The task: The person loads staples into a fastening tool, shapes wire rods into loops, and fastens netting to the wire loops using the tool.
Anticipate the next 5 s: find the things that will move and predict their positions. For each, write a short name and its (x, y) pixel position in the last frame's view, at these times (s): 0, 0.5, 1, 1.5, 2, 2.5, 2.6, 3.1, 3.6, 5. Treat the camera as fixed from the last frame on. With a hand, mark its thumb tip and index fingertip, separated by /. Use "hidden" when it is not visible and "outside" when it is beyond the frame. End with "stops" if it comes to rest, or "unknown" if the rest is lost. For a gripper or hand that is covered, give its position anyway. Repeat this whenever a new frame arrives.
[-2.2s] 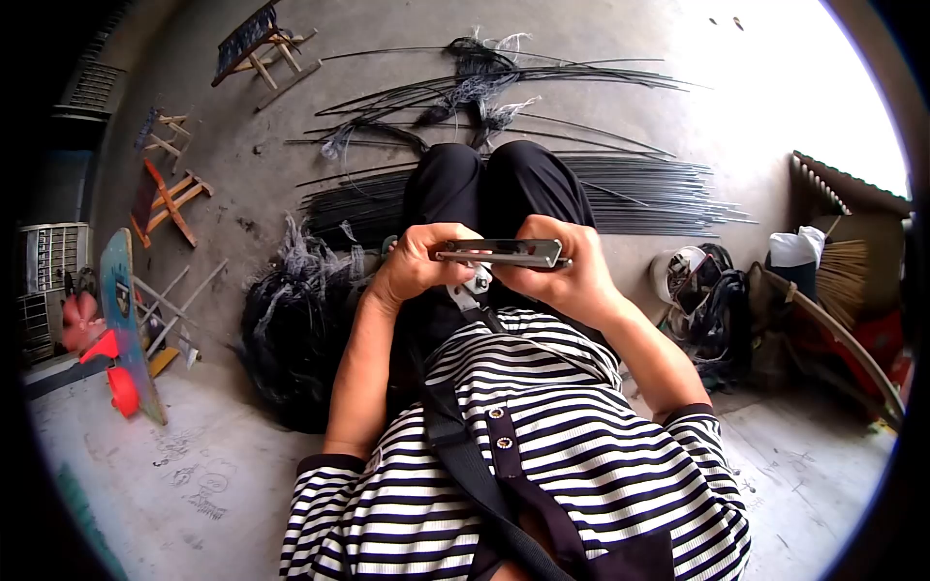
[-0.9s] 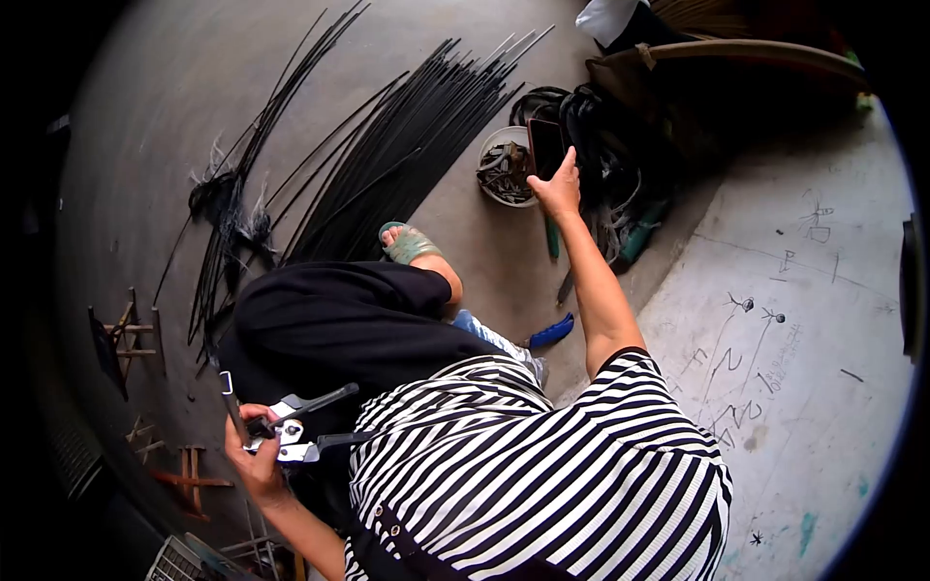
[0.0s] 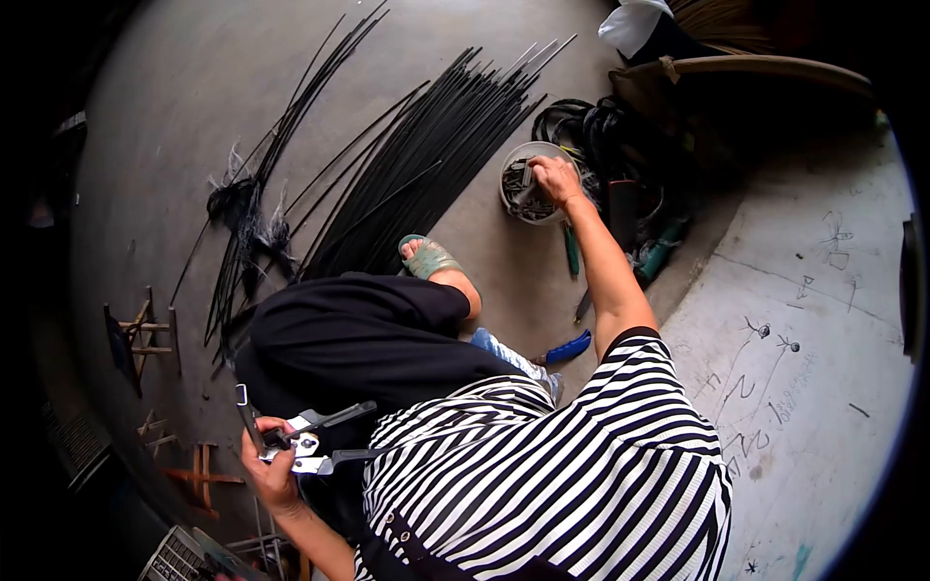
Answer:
metal fastening pliers: (298, 440) (291, 439) (278, 435) (283, 451) (287, 459) (293, 456) (294, 456) (283, 481) (280, 485) (305, 477)
strip of metal staples: (527, 173) (503, 179) (465, 190) (268, 426) (276, 433) (288, 436) (288, 448) (287, 474) (275, 489) hidden
left hand: (288, 451)/(277, 425) (284, 447)/(276, 423) (285, 452)/(276, 430) (289, 473)/(277, 457) (291, 478)/(278, 465) (292, 475)/(280, 463) (294, 475)/(282, 462) (296, 480)/(283, 467) (293, 482)/(284, 464) (257, 457)/(272, 457)
right hand: (534, 168)/(530, 165) (524, 179)/(535, 168) (473, 175)/(471, 175) (261, 419)/(272, 406) (260, 423)/(268, 406) (284, 440)/(289, 413) (283, 453)/(280, 419) (277, 467)/(272, 442) (300, 498)/(269, 485) (336, 473)/(335, 456)

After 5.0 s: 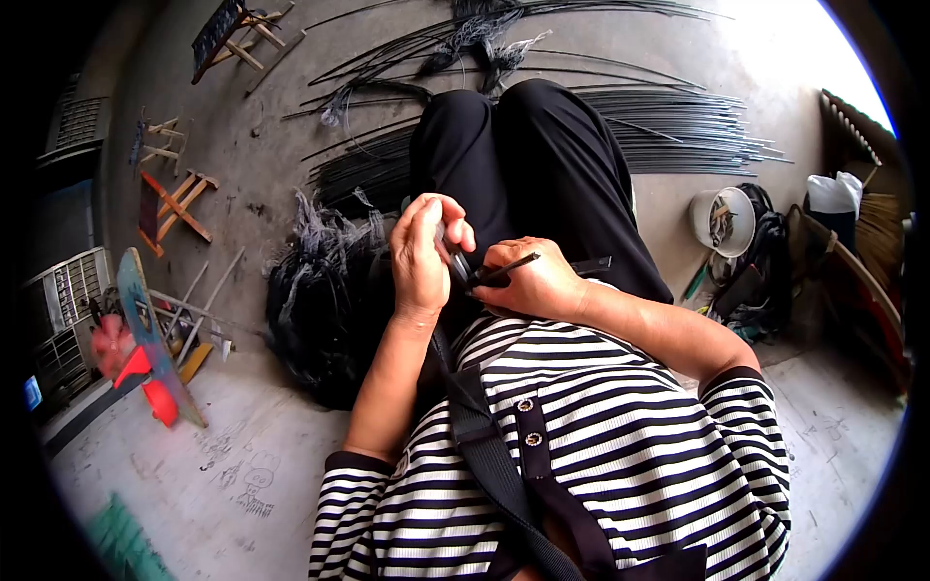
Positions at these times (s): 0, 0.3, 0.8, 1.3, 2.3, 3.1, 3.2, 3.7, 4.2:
metal fastening pliers: (465, 270) (469, 266) (482, 246) (472, 245) (486, 269) (562, 219) (543, 200) (519, 251) (519, 251)
left hand: (430, 199)/(456, 216) (436, 203)/(474, 212) (454, 192)/(499, 202) (437, 192)/(478, 191) (442, 192)/(496, 198) (500, 135)/(498, 129) (453, 175)/(453, 78) (418, 170)/(409, 151) (437, 156)/(432, 138)
right hand: (481, 293)/(496, 275) (486, 290)/(507, 272) (478, 258)/(502, 244) (453, 231)/(475, 216) (479, 238)/(484, 224) (548, 286)/(533, 218) (575, 289)/(545, 228) (588, 220)/(576, 193) (602, 137)/(584, 121)

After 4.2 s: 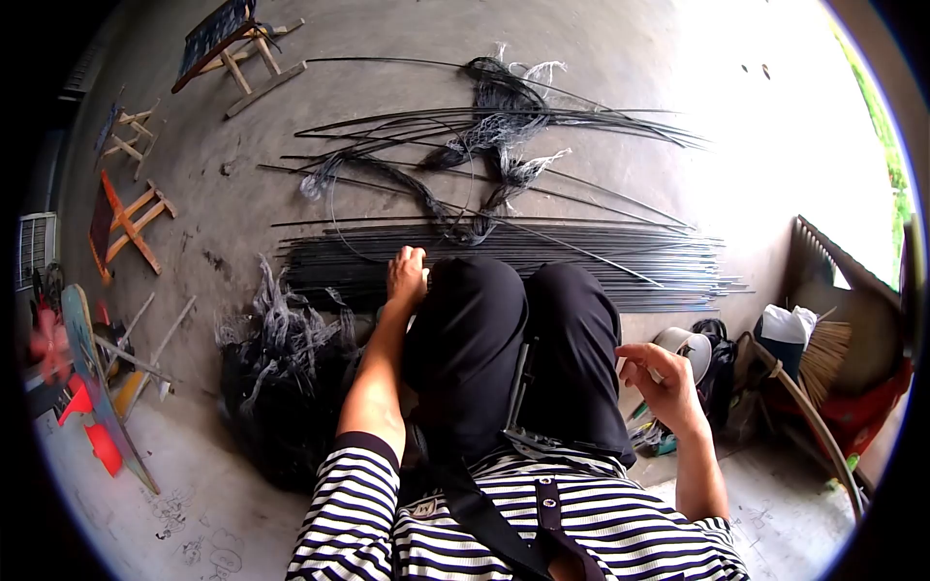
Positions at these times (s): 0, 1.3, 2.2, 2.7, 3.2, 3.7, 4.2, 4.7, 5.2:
metal fastening pliers: (517, 414) (517, 414) (517, 414) (517, 414) (517, 414) (517, 414) (517, 414) (517, 421) (730, 505)
thin black wire rod: (436, 250) (517, 312) (561, 385) (579, 517) (581, 521) outside (566, 566) (431, 326) (443, 366)
black and grey netting strip: (414, 189) (416, 264) (465, 317) (500, 394) (505, 391) (499, 420) (505, 407) hidden hidden
left hand: (428, 273)/(425, 252) (209, 417)/(171, 438) (230, 390)/(236, 388) (534, 519)/(571, 511) (527, 489)/(522, 475) outside/(551, 571) outside/(590, 545) (378, 394)/(408, 386) (403, 419)/(429, 417)
right hand: (631, 369)/(621, 352) (605, 360)/(601, 339) (806, 291)/(812, 277) (689, 408)/(674, 432) (669, 463)/(693, 468) (709, 519)/(713, 559) (691, 489)/(671, 547) (544, 488)/(540, 459) outside/(601, 565)

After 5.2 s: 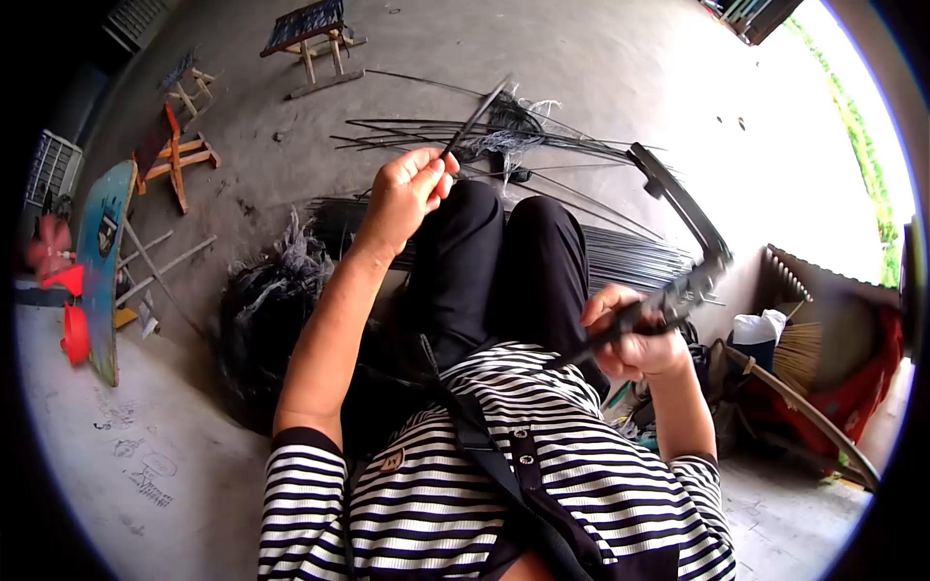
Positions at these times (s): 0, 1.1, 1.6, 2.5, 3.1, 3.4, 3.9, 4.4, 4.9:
metal fastening pliers: (690, 276) (631, 221) (554, 185) (524, 169) (541, 166) (541, 162) (598, 207) (619, 235) (545, 183)
thin black wire rod: (477, 116) (533, 141) (572, 139) (475, 62) (486, 68) (488, 77) (547, 136) (521, 100) (525, 127)
black and grey netting strip: hidden (496, 157) (480, 151) (417, 140) (428, 149) (427, 157) (506, 156) (478, 163) (485, 157)
left hand: (443, 163)/(456, 169) (516, 205)/(523, 209) (519, 203)/(523, 188) (495, 189)/(497, 175) (489, 210)/(485, 197) (490, 205)/(487, 195) (523, 193)/(516, 196) (526, 207)/(523, 210) (509, 186)/(506, 189)
right hand: (627, 349)/(588, 321) (594, 268)/(583, 246) (560, 253)/(560, 227) (530, 212)/(544, 218) (542, 217)/(557, 222) (550, 213)/(563, 214) (552, 248)/(554, 203) (584, 271)/(569, 262) (553, 248)/(551, 224)

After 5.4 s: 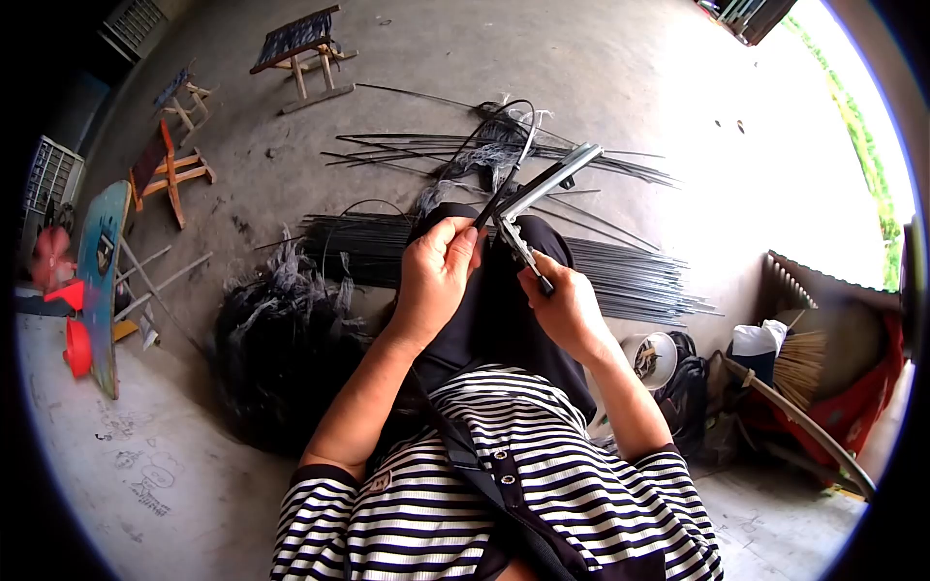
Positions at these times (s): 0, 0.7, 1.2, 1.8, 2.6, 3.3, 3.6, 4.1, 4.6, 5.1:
metal fastening pliers: (516, 211) (506, 211) (490, 192) (485, 190) (468, 338) stops
thin black wire rod: (516, 153) (546, 139) (437, 84) (442, 84) (426, 103) (355, 196) stops
thin black wire rod: hidden hidden hidden hidden hidden (411, 185) (450, 230) (452, 293) (484, 276) (515, 276)
black and grey netting strip: (436, 192) (427, 192) (377, 183) (394, 185) (403, 198) (282, 236) (361, 183) (409, 334) (495, 315) (516, 320)
left hand: (475, 231)/(481, 231) (476, 235)/(474, 220) (463, 211)/(459, 207) (460, 208)/(455, 212) (290, 153)/(293, 146) (123, 344)/(127, 331) (261, 237)/(255, 224) (276, 247)/(286, 238) (212, 180)/(213, 160) (503, 213)/(507, 198)
right hand: (525, 282)/(525, 254) (520, 282)/(518, 253) (515, 244)/(518, 229) (497, 238)/(511, 237) (507, 389)/(507, 353) (497, 216)/(495, 211) (486, 259)/(486, 244) (604, 274)/(579, 292) (695, 205)/(689, 179) (579, 215)/(560, 186)

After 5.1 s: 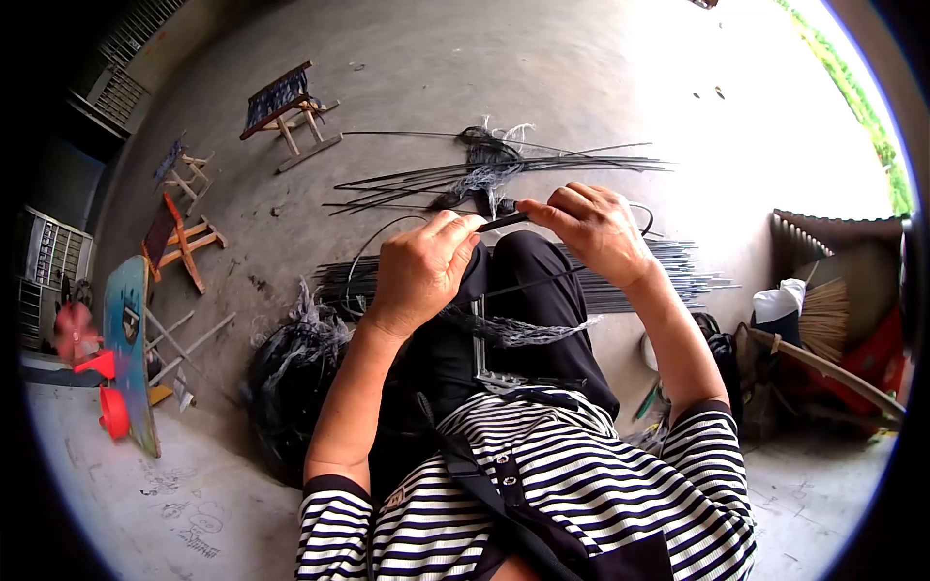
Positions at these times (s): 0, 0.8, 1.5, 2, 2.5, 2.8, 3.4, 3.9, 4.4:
metal fastening pliers: (482, 363) (482, 363) (484, 364) (574, 390) (568, 241) (563, 247) (563, 258) (493, 228) (495, 220)
thin black wire rod: (501, 292) (471, 306) (515, 243) (465, 111) (489, 129) (508, 168) (511, 174) (494, 156) (437, 132)
black and grey netting strip: (509, 331) (502, 335) (487, 332) (424, 268) (455, 218) (449, 211) (434, 224) (444, 229) (372, 214)
left hand: (478, 237)/(480, 223) (461, 195)/(481, 214) (374, 211)/(381, 226) (243, 207)/(262, 206) (417, 232)/(431, 238) (485, 244)/(491, 245) (488, 257)/(493, 263) (455, 249)/(461, 247) (457, 247)/(459, 236)
right hand: (552, 224)/(526, 201) (524, 198)/(496, 178) (524, 393)/(528, 386) (648, 421)/(608, 387) (541, 309)/(527, 267) (520, 303)/(505, 267) (537, 305)/(524, 273) (521, 294)/(516, 259) (518, 287)/(514, 260)

